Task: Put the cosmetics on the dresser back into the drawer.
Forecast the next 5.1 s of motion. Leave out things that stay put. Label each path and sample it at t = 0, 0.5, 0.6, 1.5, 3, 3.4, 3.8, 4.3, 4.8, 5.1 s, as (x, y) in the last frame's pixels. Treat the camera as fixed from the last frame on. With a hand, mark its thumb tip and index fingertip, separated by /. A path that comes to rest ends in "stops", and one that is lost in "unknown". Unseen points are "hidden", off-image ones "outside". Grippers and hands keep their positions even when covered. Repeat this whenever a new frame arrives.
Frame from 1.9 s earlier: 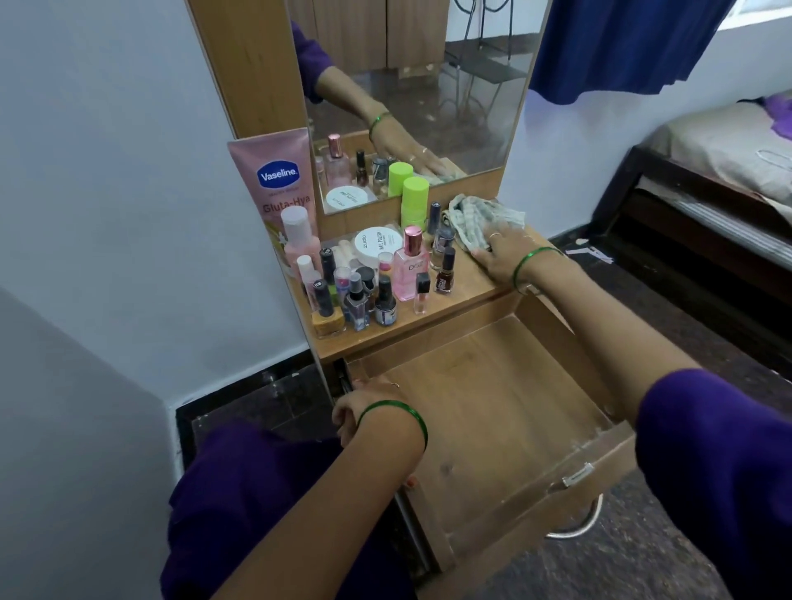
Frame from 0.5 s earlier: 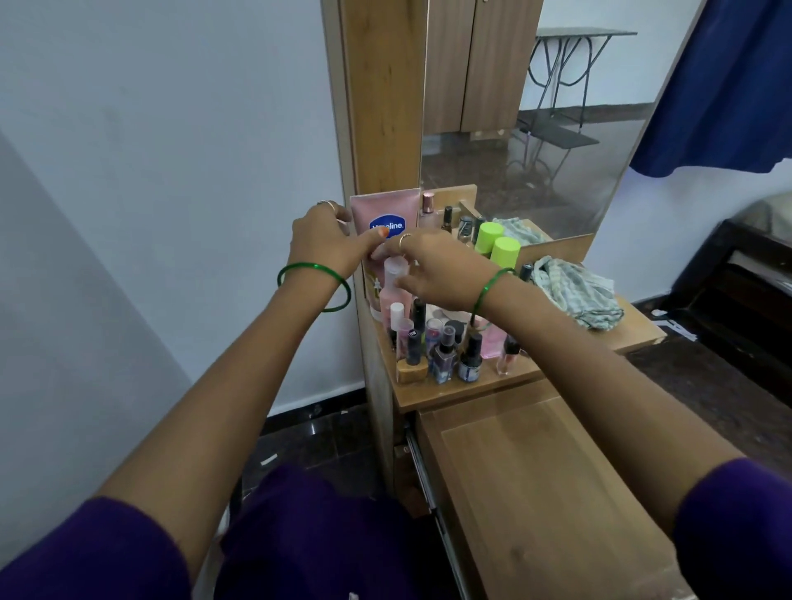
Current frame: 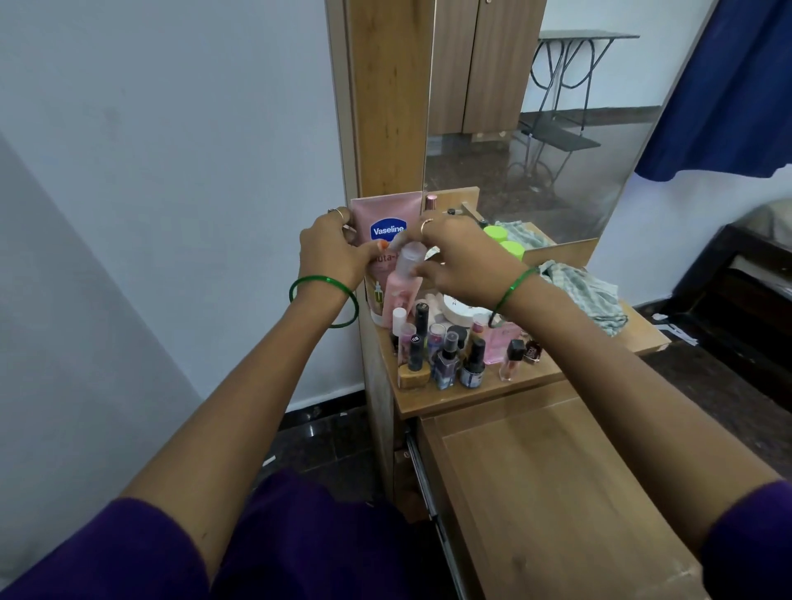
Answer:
pink Vaseline tube: (385, 251) (356, 151) (340, 109) (500, 501) (486, 495) (486, 483) (489, 484) (500, 504) stops
pink bottle with white cap: (402, 283) (519, 251) (551, 275) (575, 475) (519, 476) (518, 465) stops
pink glass perfume bottle: (500, 341) (500, 341) (500, 341) (500, 341) (500, 341) (500, 341) (500, 341) (500, 341) (506, 334) (522, 299)
left hand: (388, 237)/(360, 217) (343, 130)/(313, 120) (322, 81)/(292, 71) (497, 466)/(469, 432) (518, 587)/(500, 493) (555, 595)/(510, 507) (549, 577)/(510, 482) (562, 561)/(520, 461) (515, 509)/(461, 434) (511, 508)/(461, 435)
right hand: (415, 265)/(393, 246) (558, 255)/(552, 214) (596, 279)/(596, 238) (591, 447)/(580, 422) (550, 519)/(517, 459) (549, 500)/(520, 450) (548, 502)/(524, 452) (554, 415)/(546, 403) (500, 316)/(497, 297) (536, 274)/(531, 259)

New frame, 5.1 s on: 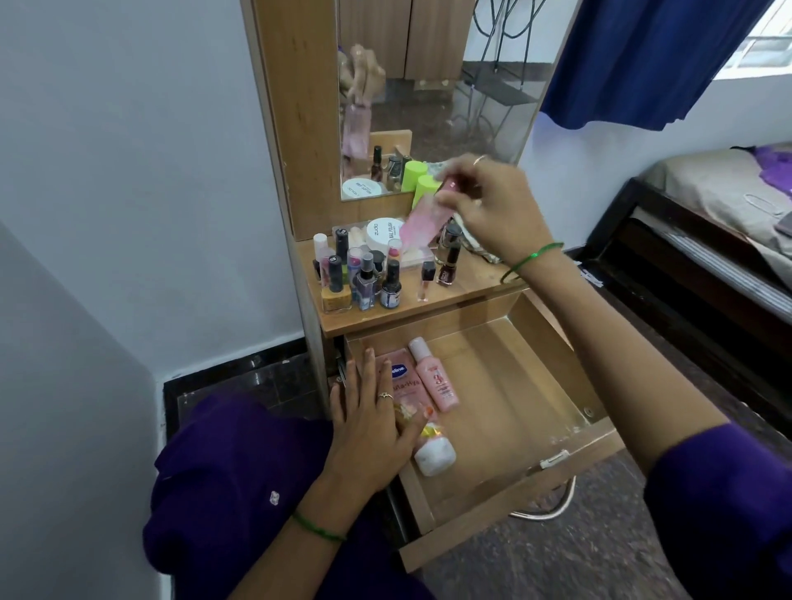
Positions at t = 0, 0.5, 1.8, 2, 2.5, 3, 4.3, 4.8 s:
pink glass perfume bottle: (427, 218) (504, 368) (453, 363) stops
lime green bottle: (426, 190) (426, 190) (426, 190) (426, 190) (423, 203) (426, 182) (469, 444) (466, 445)
right hand: (440, 195)/(437, 182) (498, 329)/(489, 318) (477, 390)/(475, 381) (483, 315)/(478, 311) (418, 194)/(448, 193) (424, 178)/(446, 180) (445, 432)/(471, 417) (451, 367)/(465, 375)

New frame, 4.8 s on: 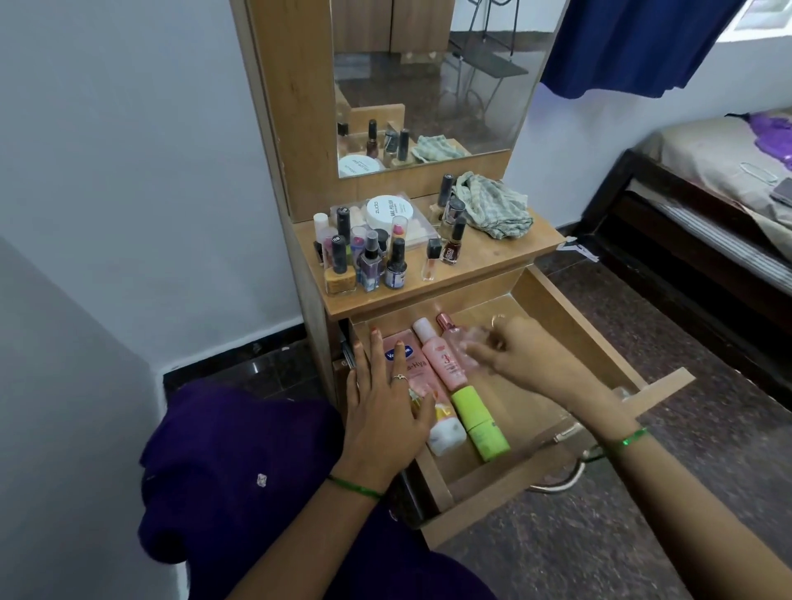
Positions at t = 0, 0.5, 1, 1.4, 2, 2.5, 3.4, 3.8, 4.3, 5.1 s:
mustard yellow nail polish: (339, 271) (339, 271) (341, 276) (478, 318) (469, 312) (465, 303) stops
dark nail polish with white label: (396, 267) (396, 267) (396, 267) (396, 267) (396, 267) (396, 267) (396, 267) (396, 267) (400, 272) (481, 322)
right hand: (460, 346)/(475, 353) (365, 249)/(319, 233) (357, 259)/(328, 260) (495, 302)/(476, 298) (496, 310)/(473, 306) (499, 307)/(485, 286) (511, 282)/(516, 264) (399, 251)/(401, 228) (395, 261)/(409, 255) (488, 315)/(492, 309)

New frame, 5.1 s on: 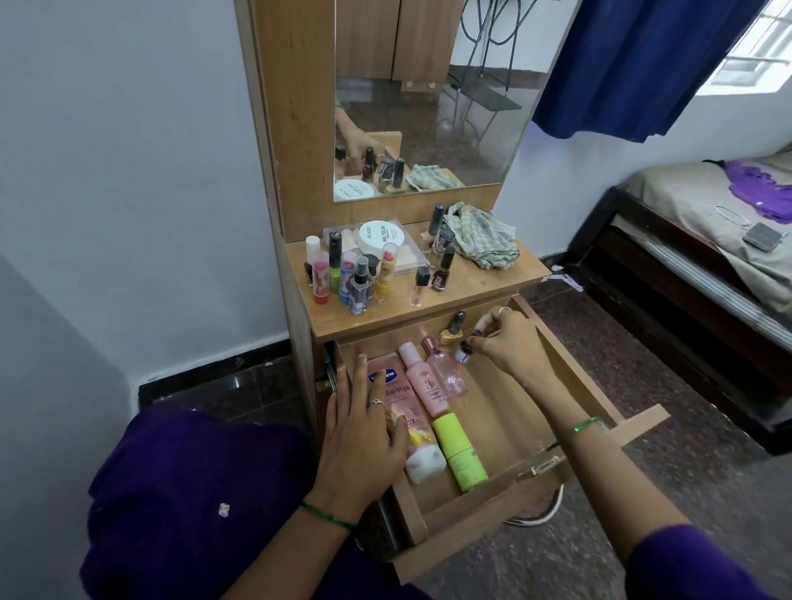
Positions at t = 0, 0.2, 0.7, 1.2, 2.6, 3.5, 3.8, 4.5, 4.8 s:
round white jar: (380, 238) (380, 238) (380, 238) (380, 238) (486, 350) (481, 341) stops
clear plastic box: (377, 252) (377, 252) (377, 252) (377, 252) (377, 252) (377, 252) (375, 244) (369, 240) (364, 212)
right hand: (473, 342)/(477, 337) (468, 340)/(471, 333) (478, 338)/(473, 333) (414, 228)/(404, 200) (482, 373)/(490, 335) (435, 220)/(441, 221) (403, 260)/(383, 226) (395, 263)/(372, 221) (395, 209)/(386, 206)

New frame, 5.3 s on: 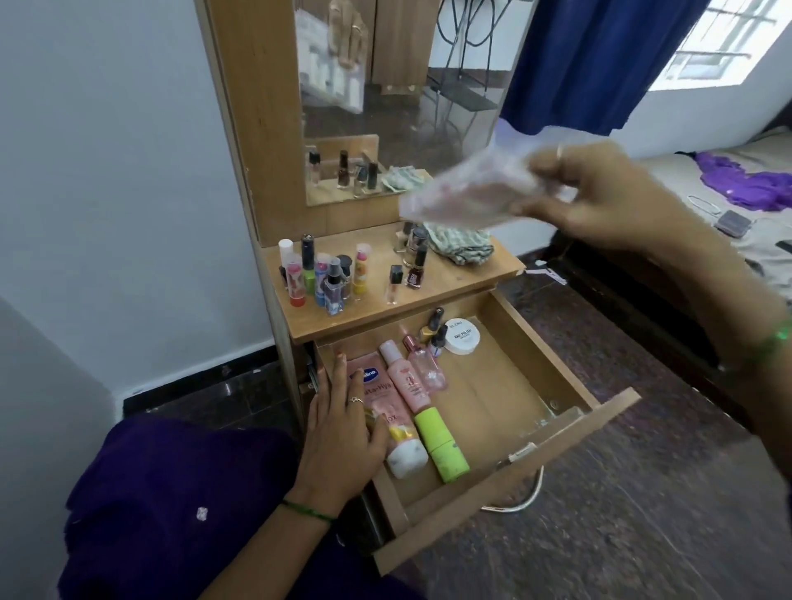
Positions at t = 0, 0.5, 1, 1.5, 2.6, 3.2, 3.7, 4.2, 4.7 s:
clear plastic box: (476, 192) (491, 362) (492, 380) (490, 387) (507, 407) stops
slim peach nail polish: (394, 283) (394, 283) (394, 283) (394, 283) (394, 283) (394, 283) (428, 284) (492, 313) (476, 311)
right hand: (511, 210)/(518, 205) (525, 365)/(499, 351) (526, 397)/(494, 370) (502, 384)/(496, 370) (488, 402)/(478, 365) (420, 291)/(417, 268) (418, 295)/(423, 287) (494, 321)/(490, 318) (481, 317)/(479, 318)

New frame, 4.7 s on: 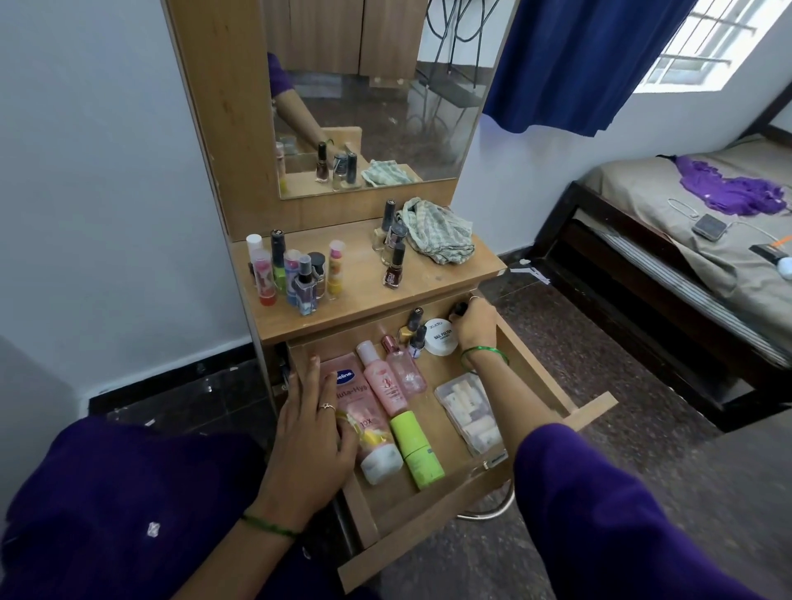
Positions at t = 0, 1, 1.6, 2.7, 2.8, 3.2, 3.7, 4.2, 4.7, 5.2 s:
dark red nail polish: (395, 268) (394, 271) (489, 305) (465, 320) stops
clear bottle with dark cap: (394, 240) (394, 240) (394, 240) (394, 240) (394, 240) (392, 244) (463, 262) (477, 338) (474, 331) (467, 338)
right hand: (462, 318)/(459, 318) (386, 255)/(407, 264) (481, 288)/(490, 306) (490, 323)/(481, 315) (495, 309)/(479, 305) (389, 247)/(405, 224) (446, 266)/(464, 269) (475, 351)/(476, 343) (478, 338)/(476, 328) (471, 328)/(476, 312)

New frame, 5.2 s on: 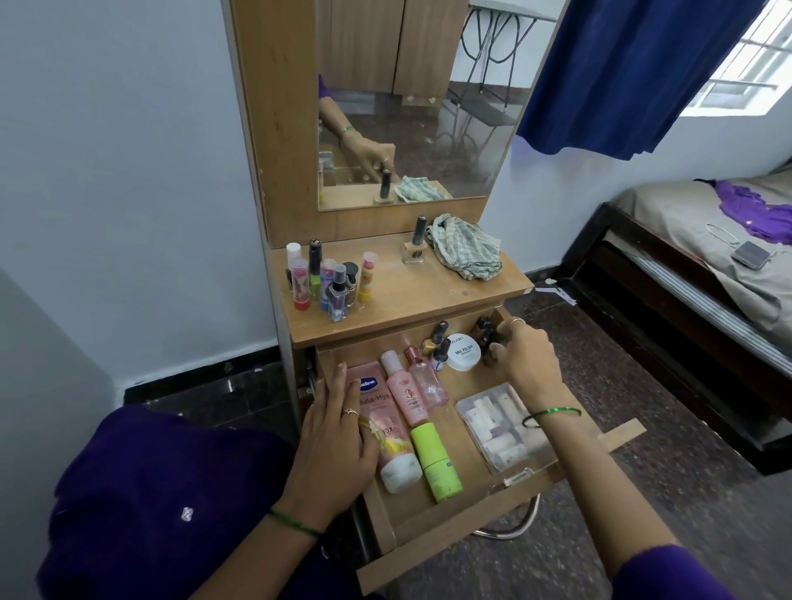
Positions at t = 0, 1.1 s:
yellow lip balm with pink top: (366, 278) (476, 321)
right hand: (495, 344)/(501, 328) (486, 321)/(486, 308)

